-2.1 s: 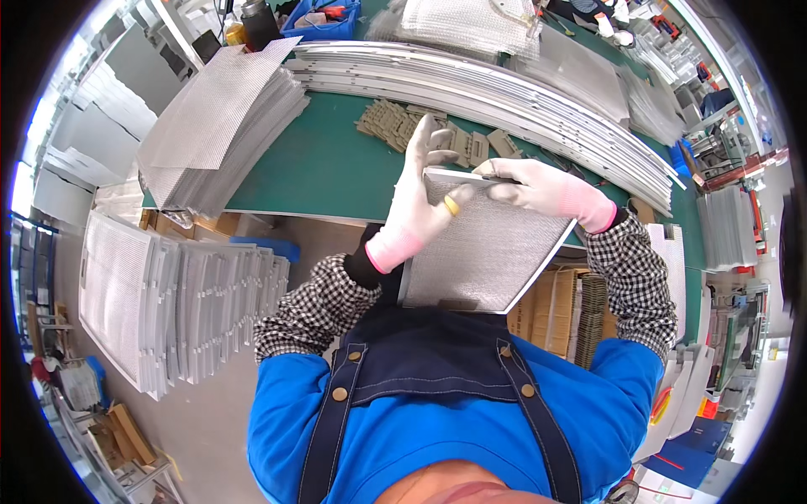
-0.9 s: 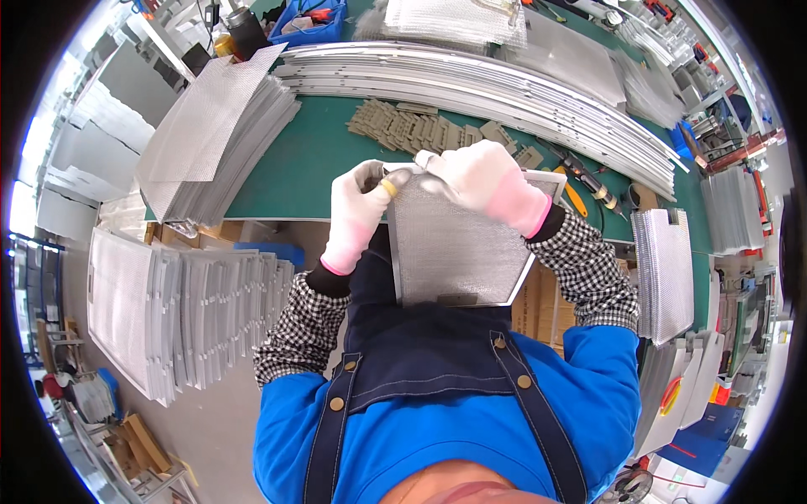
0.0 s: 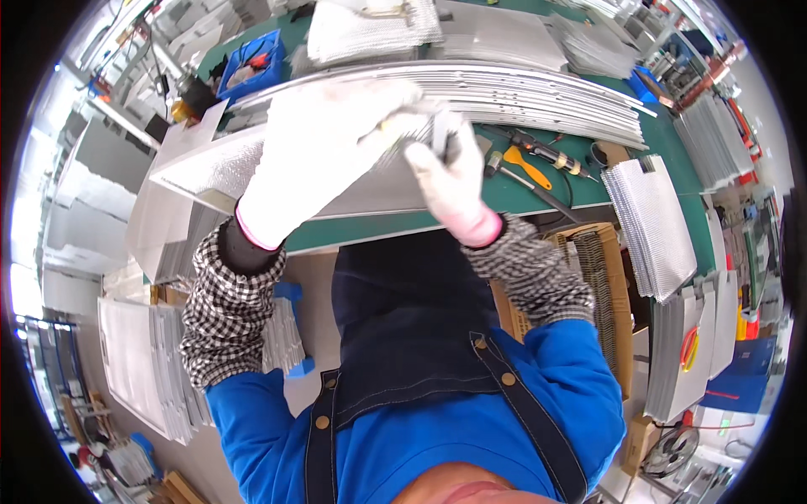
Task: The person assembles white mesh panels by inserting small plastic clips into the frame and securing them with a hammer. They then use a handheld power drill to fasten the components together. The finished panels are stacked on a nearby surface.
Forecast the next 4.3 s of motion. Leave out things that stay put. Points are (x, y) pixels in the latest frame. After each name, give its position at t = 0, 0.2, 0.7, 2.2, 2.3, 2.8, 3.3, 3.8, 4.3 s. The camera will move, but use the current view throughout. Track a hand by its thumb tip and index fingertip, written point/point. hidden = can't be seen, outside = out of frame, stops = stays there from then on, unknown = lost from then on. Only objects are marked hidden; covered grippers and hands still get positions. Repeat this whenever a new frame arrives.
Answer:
aluminium-framed mesh filter panel: (322, 170) (320, 168) (301, 170) (288, 174) (289, 175) (284, 176) (287, 160) (289, 158) (294, 153)
black-handled hammer: (527, 185) (527, 185) (482, 145) (434, 156) (426, 160) (509, 153) (488, 178) stops
orange power drill with white bracket: hidden hidden hidden hidden hidden outside outside (257, 17) (249, 34)
left hand: (389, 117)/(402, 95) (393, 148)/(398, 101) (411, 131)/(376, 104) (397, 138)/(378, 125) (393, 147)/(375, 133) (397, 151)/(381, 143) (401, 128)/(385, 121) (404, 122)/(389, 98) (404, 131)/(388, 99)
right hand: (405, 147)/(414, 122) (404, 183)/(401, 157) (489, 128)/(476, 125) (440, 142)/(427, 149) (427, 154)/(421, 168) (489, 151)/(481, 133) outside unknown

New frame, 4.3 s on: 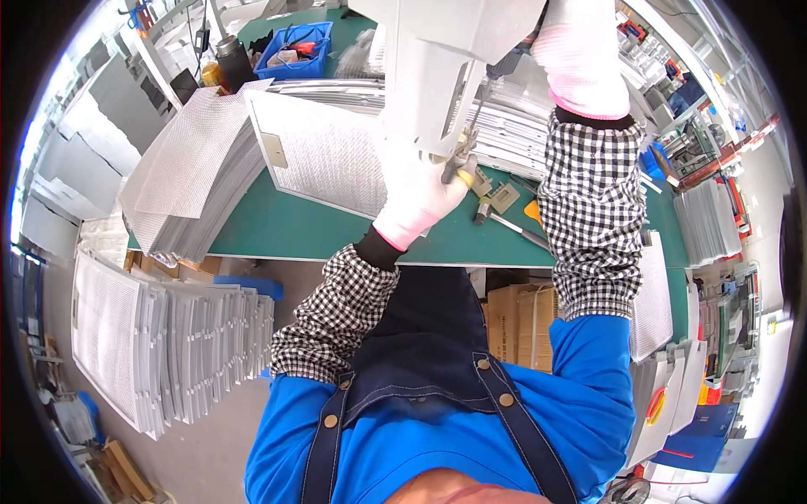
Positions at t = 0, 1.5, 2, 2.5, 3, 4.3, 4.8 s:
aluminium-framed mesh filter panel: (347, 157) (325, 257) (419, 248) (423, 257) (426, 263) (421, 282) (417, 234)
orange power drill with white bracket: (485, 50) (569, 99) (472, 92) (447, 90) (447, 94) (501, 155) (468, 72)
left hand: (459, 169)/(456, 135) (198, 222)/(218, 210) (347, 214)/(336, 182) (421, 224)/(414, 196) (408, 235)/(423, 204) (417, 262)/(430, 248) (360, 235)/(354, 220)
right hand: outside outside outside outside outside (458, 60)/(432, 47) unknown

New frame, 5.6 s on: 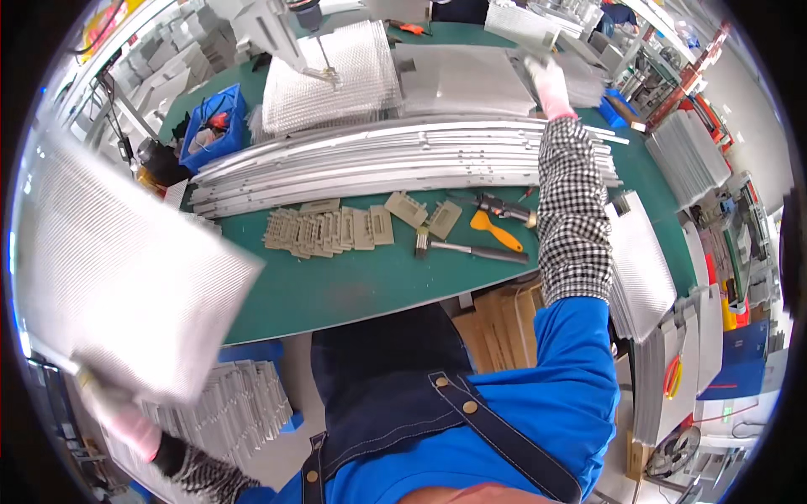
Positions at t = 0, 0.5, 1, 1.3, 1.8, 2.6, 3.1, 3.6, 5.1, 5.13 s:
aluminium-framed mesh filter panel: (126, 277) (108, 448) (124, 442) stops
black-handled hammer: (467, 249) (467, 249) (467, 249) (467, 249) (467, 249) (369, 274) (315, 261) (494, 258) hidden hidden
thin notched mesh sheet: (473, 78) (484, 68) (493, 60) (470, 169) (366, 343) (359, 340) (363, 344) (277, 249) (499, 193) (494, 196)
thin notched mesh sheet: (145, 280) (145, 280) (145, 280) (145, 280) (145, 280) (145, 280) (145, 280) (145, 280) (93, 233) (92, 228)
right hand: (528, 59)/(542, 54) (531, 79)/(536, 80) (555, 89)/(548, 83) (496, 208)/(507, 194) (493, 247)/(491, 234) (382, 268)/(360, 272) (330, 261)/(308, 255) (466, 253)/(466, 230) (569, 257)/(563, 228) (572, 259)/(562, 227)

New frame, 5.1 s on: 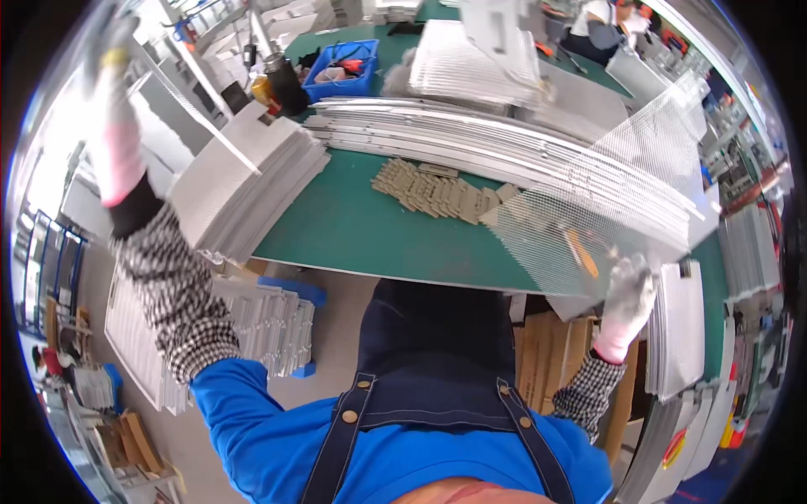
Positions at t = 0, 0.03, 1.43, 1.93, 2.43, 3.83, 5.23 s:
thin notched mesh sheet: (605, 208) (603, 208) (455, 268) (462, 267) (456, 272) (444, 251) (414, 201)
shiny notched mesh sheet: (473, 63) (473, 63) (473, 63) (475, 45) (450, 219) hidden hidden
left hand: (131, 42)/(133, 28) (105, 53)/(112, 33) (384, 174)/(426, 169) (390, 179)/(430, 173) (390, 176)/(430, 179) (372, 163)/(397, 162) (348, 71)/(368, 65)
right hand: (647, 282)/(647, 257) (650, 283)/(648, 254) (550, 220)/(554, 207) (516, 65)/(538, 43) (523, 178)/(522, 161) (555, 294)/(561, 274) (694, 468)/(687, 465)

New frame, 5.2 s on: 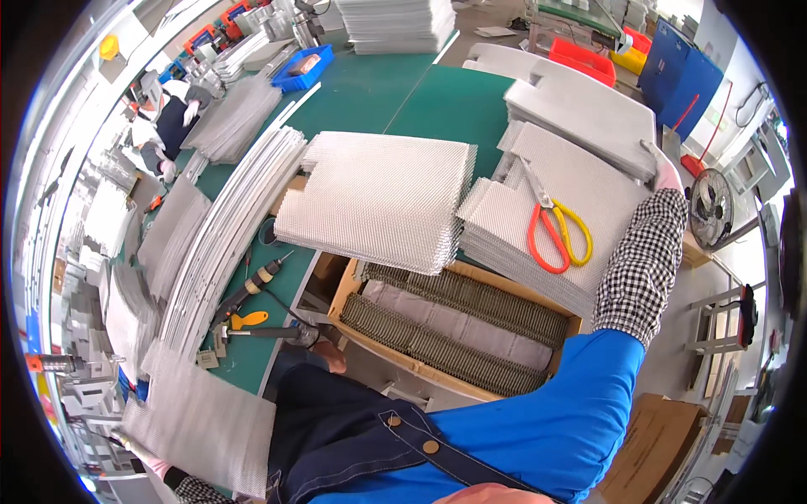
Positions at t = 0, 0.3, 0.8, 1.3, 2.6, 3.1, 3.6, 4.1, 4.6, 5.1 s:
thin notched mesh sheet: (204, 422) (198, 420) (200, 420) (197, 416) (191, 444) (195, 453) (203, 443) (218, 419) (228, 427) (228, 427)
bundle of grey mesh sheets: (583, 116) (583, 113) (578, 105) (574, 106) (235, 99) (148, 200) (171, 224) (171, 234) stops
left hand: (118, 441)/(119, 417) (112, 431)/(115, 409) (113, 434)/(115, 412) (114, 444)/(115, 420) (140, 493)/(132, 455) (150, 489)/(147, 453) (156, 474)/(158, 442) (165, 435)/(170, 403) (169, 439)/(179, 409) (172, 441)/(178, 409)
right hand: (646, 139)/(638, 146) (648, 122)/(641, 131) (643, 109)/(641, 126) (639, 109)/(634, 113) (292, 100)/(316, 70) (163, 225)/(167, 210) (178, 265)/(191, 247) (199, 163)/(223, 145) (178, 188)/(195, 164) (176, 212)/(179, 196)

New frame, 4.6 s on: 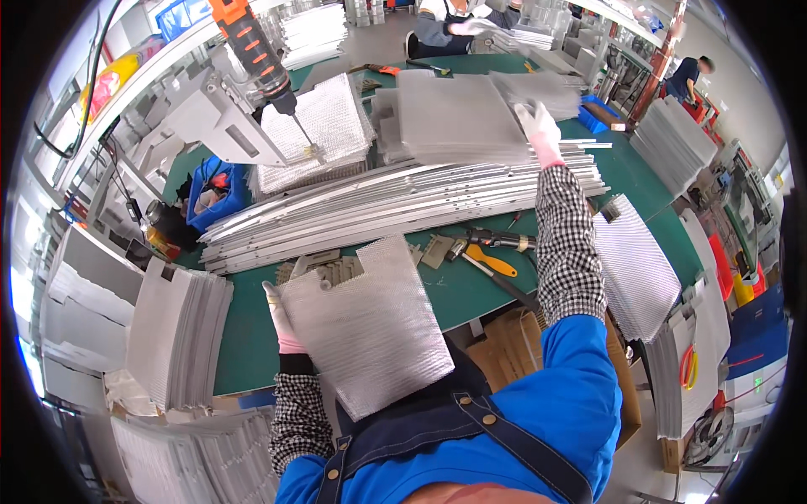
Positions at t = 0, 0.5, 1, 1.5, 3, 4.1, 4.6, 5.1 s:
thin grey mesh sheet: hidden (447, 107) (448, 108) (483, 113) hidden hidden hidden hidden
left hand: (262, 281)/(306, 260) (264, 286)/(305, 260) (264, 288)/(304, 264) (265, 282)/(306, 257) (253, 285)/(286, 267) (256, 285)/(280, 262) (264, 288)/(290, 263) (264, 284)/(292, 259)
right hand: (513, 104)/(529, 102) (489, 114)/(496, 105) (491, 110)/(499, 107) (547, 117)/(542, 104) (548, 270)/(551, 255) (612, 281)/(636, 251) (612, 293)/(622, 257) (618, 287)/(627, 255)

